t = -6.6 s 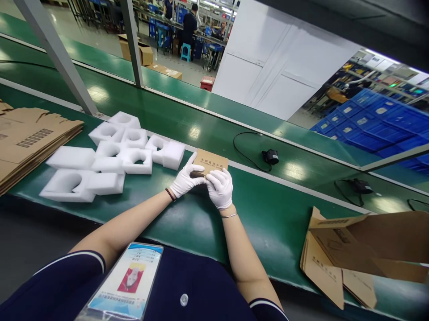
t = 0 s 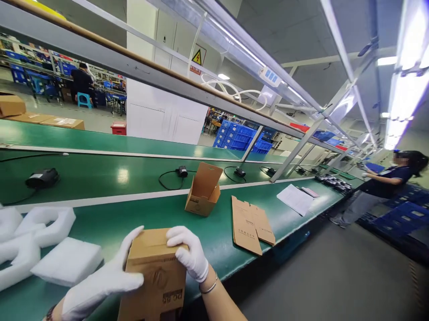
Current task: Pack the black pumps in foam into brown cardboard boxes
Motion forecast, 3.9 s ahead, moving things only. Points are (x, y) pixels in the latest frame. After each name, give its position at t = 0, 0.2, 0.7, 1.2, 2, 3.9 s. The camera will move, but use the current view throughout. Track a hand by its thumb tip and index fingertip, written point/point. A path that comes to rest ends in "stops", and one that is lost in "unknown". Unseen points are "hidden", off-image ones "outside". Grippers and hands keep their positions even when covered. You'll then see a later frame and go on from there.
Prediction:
brown cardboard box: (154, 272) (120, 211) (60, 243) (96, 215) (116, 205) (116, 205)
white foam insert: (68, 261) hidden hidden hidden (87, 260) hidden
black pump with cable: (239, 172) (239, 172) (239, 172) (239, 172) (239, 172) (205, 174)
left hand: (144, 265)/(146, 229) (88, 221)/(89, 205) outside unknown
right hand: (176, 254)/(167, 244) (189, 213)/(184, 200) (141, 257)/(145, 253) (117, 238)/(125, 215) (156, 202)/(160, 191) (206, 179)/(212, 176)

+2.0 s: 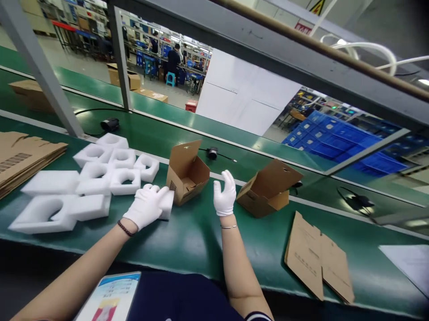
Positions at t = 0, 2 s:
black pump with cable: (296, 185) (268, 172)
right hand: (217, 182)/(223, 173) (267, 177)/(277, 176)

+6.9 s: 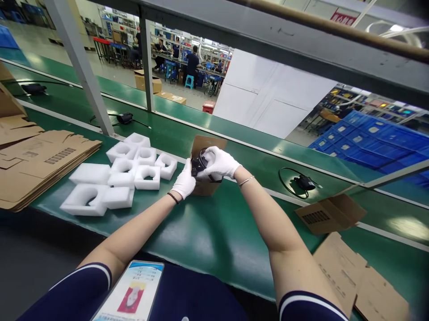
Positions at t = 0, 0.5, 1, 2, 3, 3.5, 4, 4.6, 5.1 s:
brown cardboard box: (207, 171) (211, 169) (214, 169) (214, 182) (213, 179) (212, 177) (208, 167) (206, 164) (207, 162)
left hand: (193, 180)/(188, 159) (196, 178)/(194, 160) (197, 177)/(200, 159) (210, 176)/(195, 159) (210, 190)/(204, 180) (211, 189)/(204, 180) (206, 176)/(199, 170) (204, 173)/(198, 167) (204, 173)/(198, 167)
right hand: (201, 175)/(204, 153) (202, 181)/(202, 165) (209, 180)/(208, 175) (227, 176)/(224, 176) (211, 192)/(210, 191) (212, 190)/(210, 188) (210, 177)/(207, 174) (209, 173)/(214, 165) (209, 172)/(212, 166)

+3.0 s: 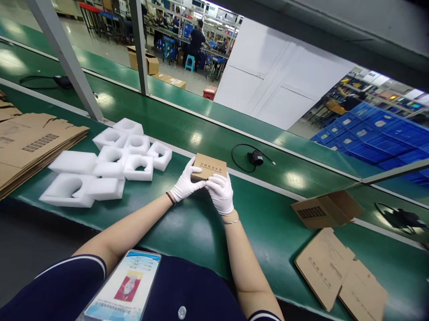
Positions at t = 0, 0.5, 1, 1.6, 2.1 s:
brown cardboard box: (209, 171) (209, 170) (205, 158) (203, 154) (203, 153)
left hand: (206, 184)/(200, 172) (206, 183)/(200, 172) (202, 168)/(195, 161) (201, 164)/(195, 158) (201, 165)/(195, 158)
right hand: (207, 185)/(206, 183) (208, 183)/(206, 180) (206, 169)/(204, 166) (206, 165)/(212, 156) (206, 164)/(210, 157)

